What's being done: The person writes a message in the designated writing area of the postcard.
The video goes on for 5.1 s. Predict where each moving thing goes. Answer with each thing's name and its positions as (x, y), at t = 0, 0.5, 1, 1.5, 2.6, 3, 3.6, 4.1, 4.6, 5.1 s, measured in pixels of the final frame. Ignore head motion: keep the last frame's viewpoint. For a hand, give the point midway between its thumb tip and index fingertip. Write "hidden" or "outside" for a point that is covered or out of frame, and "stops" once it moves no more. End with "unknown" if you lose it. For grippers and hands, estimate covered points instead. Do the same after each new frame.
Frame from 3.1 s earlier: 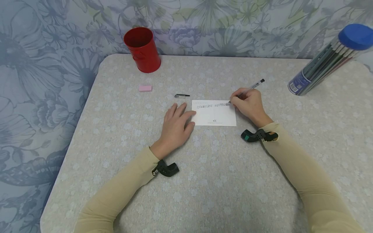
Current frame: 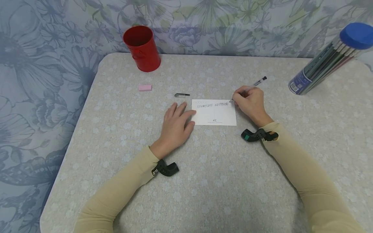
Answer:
clear pen with black grip: (248, 90) (248, 90) (248, 91) (247, 90) (255, 86) (265, 91) (271, 95) (271, 94) (254, 89) (244, 95)
pen cap with black clip: (182, 95) (182, 95) (182, 95) (182, 95) (182, 95) (182, 95) (182, 95) (182, 91) (199, 90) (210, 97)
right hand: (230, 96) (230, 97) (230, 97) (230, 98) (233, 91) (242, 92) (248, 96) (247, 94) (232, 90) (224, 96)

